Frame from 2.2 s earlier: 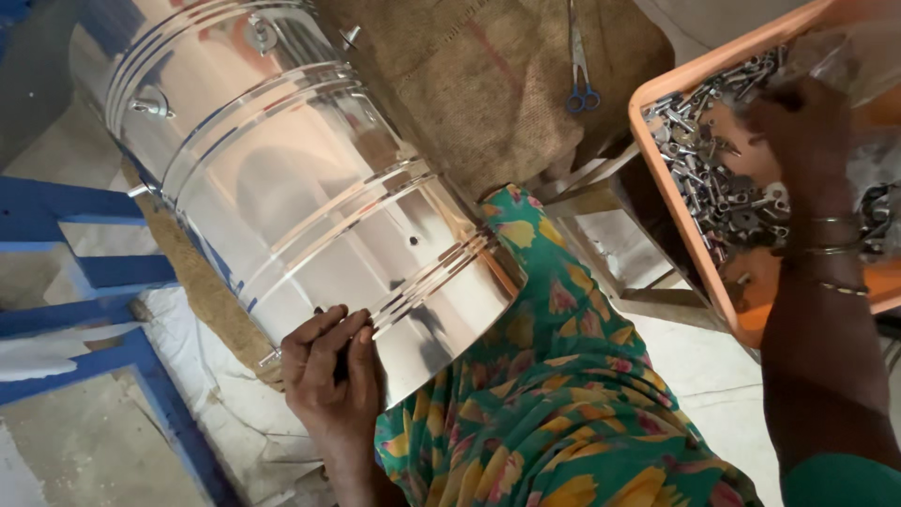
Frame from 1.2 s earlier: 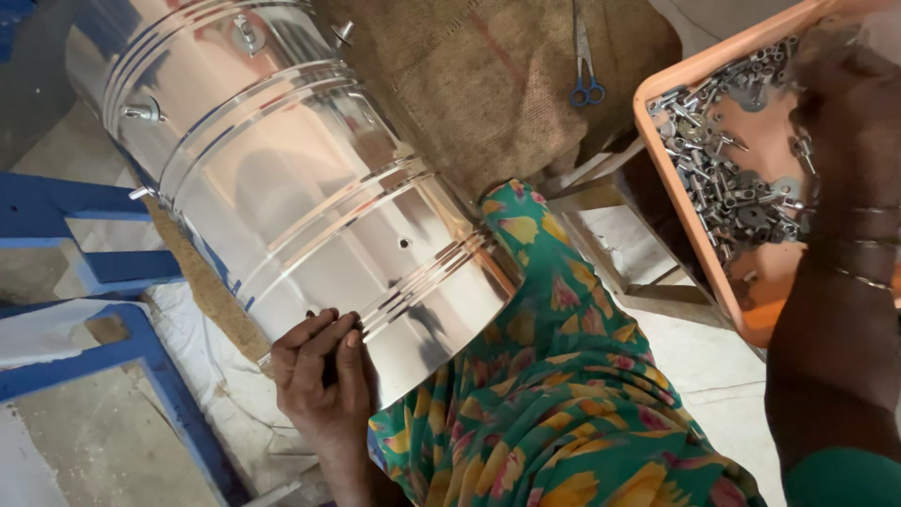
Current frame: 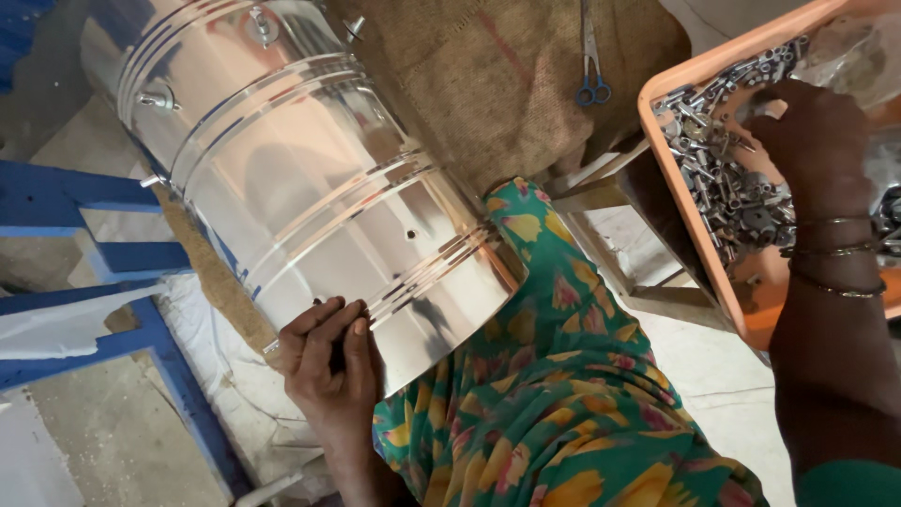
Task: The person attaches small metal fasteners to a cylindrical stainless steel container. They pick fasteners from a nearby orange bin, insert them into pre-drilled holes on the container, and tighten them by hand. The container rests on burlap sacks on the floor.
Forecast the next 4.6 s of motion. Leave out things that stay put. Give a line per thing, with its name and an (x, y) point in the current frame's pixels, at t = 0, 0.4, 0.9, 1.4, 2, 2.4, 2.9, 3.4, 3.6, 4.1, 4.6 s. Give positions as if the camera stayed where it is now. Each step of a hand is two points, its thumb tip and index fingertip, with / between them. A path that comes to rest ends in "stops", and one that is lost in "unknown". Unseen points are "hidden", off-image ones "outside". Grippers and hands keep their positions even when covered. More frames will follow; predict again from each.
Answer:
cylindrical stainless steel container: (303, 176) (320, 191) (315, 199) (305, 220) stops
small metal bolt: hidden hidden (405, 278) (384, 261) (323, 292) (313, 311) (302, 313) (290, 315) (305, 301) (307, 285) (300, 301)
round metal washer: hidden (756, 96) (363, 295) (322, 312) (312, 320) (308, 324) (295, 317) (283, 311) (309, 304) (313, 290) (299, 300)
left hand: (358, 320)/(353, 307) (366, 314)/(354, 300) (360, 315)/(346, 306) (333, 318)/(325, 322) (326, 322)/(318, 328) (316, 321)/(314, 328) (316, 325)/(312, 333) (290, 316)/(306, 320) (295, 309)/(307, 314) (305, 286)/(310, 286) (282, 302)/(267, 296)
right hand: (754, 119)/(761, 103) (746, 112)/(756, 122) (383, 296)/(380, 288) (398, 233)/(376, 219) (336, 282)/(335, 266) (320, 288)/(325, 286) (309, 321)/(306, 319) (325, 279)/(314, 262) (330, 294)/(317, 273) (319, 271)/(315, 258) (336, 266)/(330, 258)

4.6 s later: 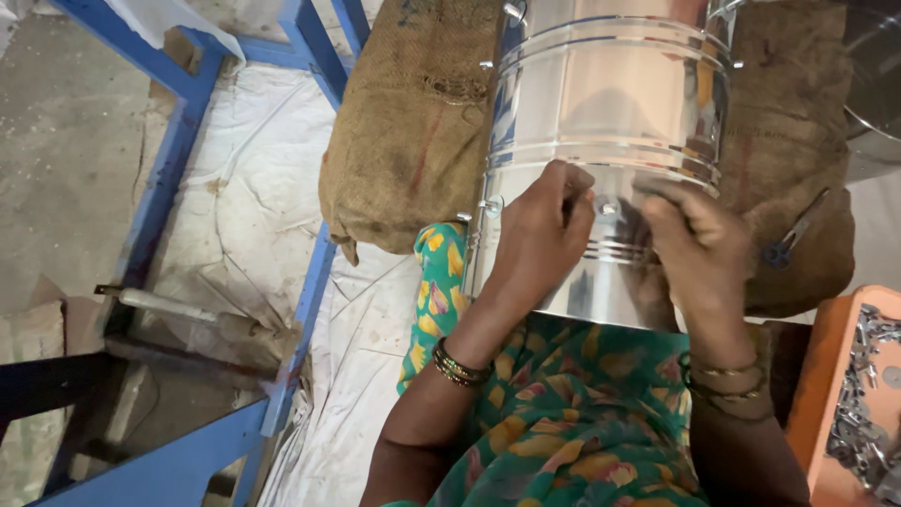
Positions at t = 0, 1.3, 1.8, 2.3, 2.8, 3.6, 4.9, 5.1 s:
cylindrical stainless steel container: (605, 152) (616, 125) (617, 124) (616, 125) (612, 127) (616, 126) stops
left hand: (590, 196)/(580, 182) (628, 219)/(616, 205) (627, 219)/(615, 205) (619, 222)/(609, 205) (618, 223)/(606, 206) (628, 221)/(615, 206) stops
right hand: (652, 210)/(641, 200) (643, 262)/(622, 241) (664, 252)/(628, 229) (651, 249)/(617, 229) (644, 248)/(614, 230) (648, 248)/(613, 227) stops

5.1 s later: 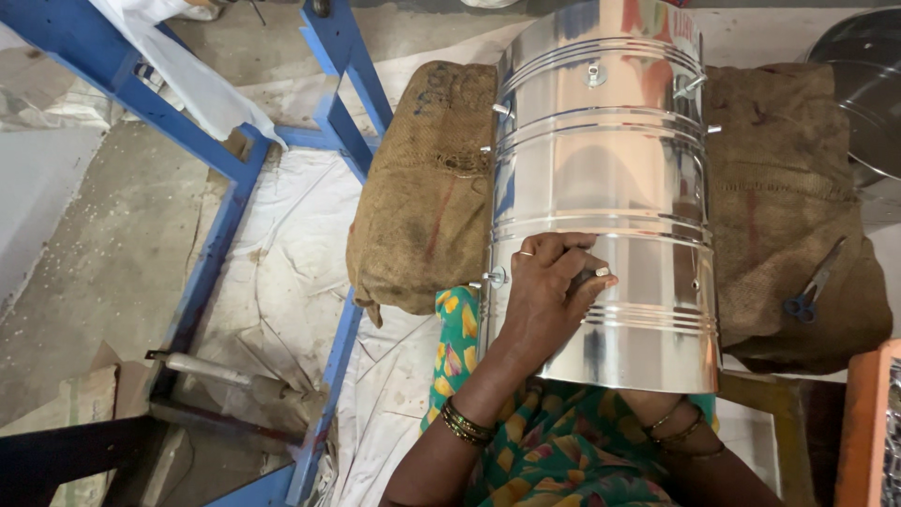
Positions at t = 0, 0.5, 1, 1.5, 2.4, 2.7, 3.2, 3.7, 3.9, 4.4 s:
right hand: (648, 305)/(607, 282) (626, 320)/(610, 287) (633, 315)/(609, 288) (633, 316)/(609, 291) (632, 316)/(607, 294) (633, 316)/(608, 295) (633, 316)/(608, 297) stops

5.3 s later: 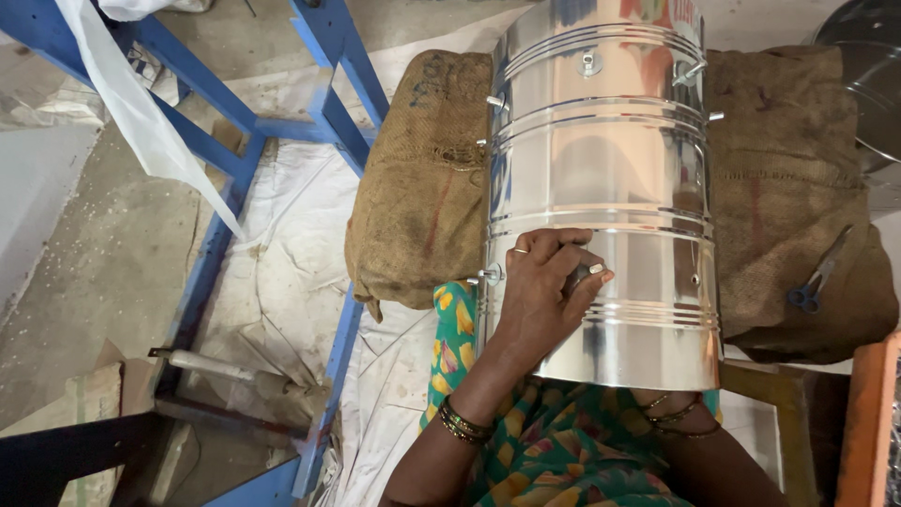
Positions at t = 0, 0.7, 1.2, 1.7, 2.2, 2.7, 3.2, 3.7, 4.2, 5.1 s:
cylindrical stainless steel container: (600, 187) (560, 194) (561, 193) (594, 218) (589, 233) (589, 211) (583, 204) (577, 204) (572, 205) (585, 219)
small metal bolt: (594, 268) (492, 256) (490, 257) (482, 260) (474, 264) (466, 267) stops
left hand: (606, 279)/(596, 265) (502, 257)/(494, 247) (494, 259)/(487, 244) (475, 270)/(470, 256) (487, 278)/(469, 245) (576, 336)/(557, 266) (574, 325)/(562, 281) (553, 299)/(549, 281) (551, 294)/(550, 279) (562, 301)/(562, 282)
right hand: (627, 307)/(604, 295) (622, 369)/(619, 378) (661, 351)/(685, 291) (687, 367)/(715, 321) (686, 376)/(717, 332) (760, 406)/(783, 351) outside outside (887, 437)/outside outside

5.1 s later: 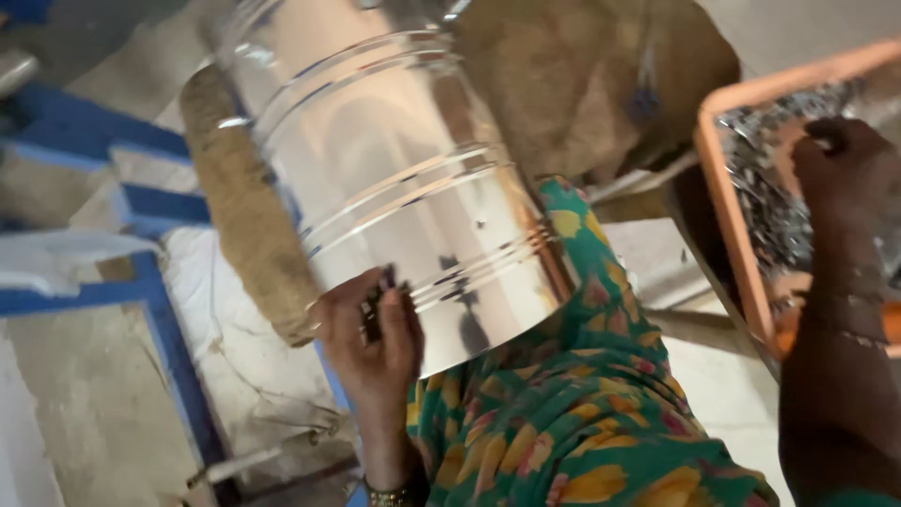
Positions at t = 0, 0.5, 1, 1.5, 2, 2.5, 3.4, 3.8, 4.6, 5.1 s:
cylindrical stainless steel container: (394, 176) (410, 195) (410, 195) (410, 195) (410, 195) (410, 195) (410, 195) (414, 199) (390, 157) (386, 162)
small metal bolt: hidden (465, 273) (384, 276) (357, 284) (382, 283) (388, 282) (352, 267) (363, 266) (356, 269) (363, 272)
round metal washer: hidden (424, 270) (335, 295) (341, 299) (341, 304) (335, 304) (306, 294) (311, 298) (365, 266) (369, 270)
left hand: (393, 291)/(381, 275) (447, 308)/(411, 267) (398, 291)/(370, 260) (365, 291)/(355, 264) (394, 288)/(367, 261) (398, 290)/(363, 258) (350, 272)/(351, 256) (363, 272)/(355, 246) (366, 272)/(353, 260) (379, 276)/(356, 254)
right hand: (804, 145)/(807, 133) (481, 264)/(471, 226) (421, 268)/(408, 246) (422, 274)/(411, 240) (419, 284)/(401, 245) (425, 275)/(405, 239) (487, 207)/(482, 208) (494, 204)/(488, 203) (873, 114)/(860, 110) (792, 136)/(792, 128)

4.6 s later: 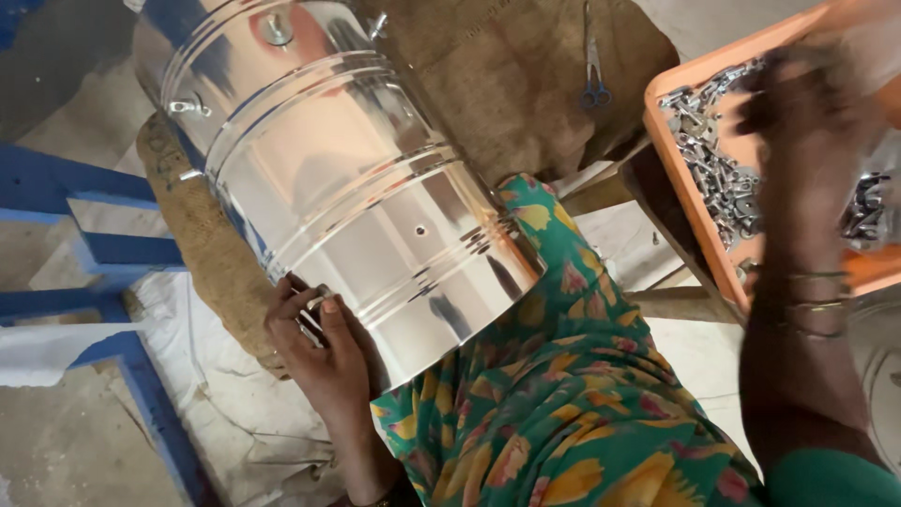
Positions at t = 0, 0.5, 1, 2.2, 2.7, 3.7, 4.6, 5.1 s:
cylindrical stainless steel container: (338, 183) (332, 189) (348, 214) (301, 217) (303, 212) (312, 203) (386, 262) (359, 222)
small metal bolt: (317, 300) (323, 302) (310, 302) (306, 326) (306, 322) (315, 319) (321, 315) (324, 315)
left hand: (327, 301)/(313, 292) (341, 303)/(313, 286) (330, 307)/(281, 292) (313, 327)/(296, 322) (315, 322)/(298, 316) (324, 318)/(308, 313) (333, 312)/(318, 305) (334, 311)/(323, 305)
right hand: (775, 77)/(764, 75) (716, 107)/(716, 100) unknown

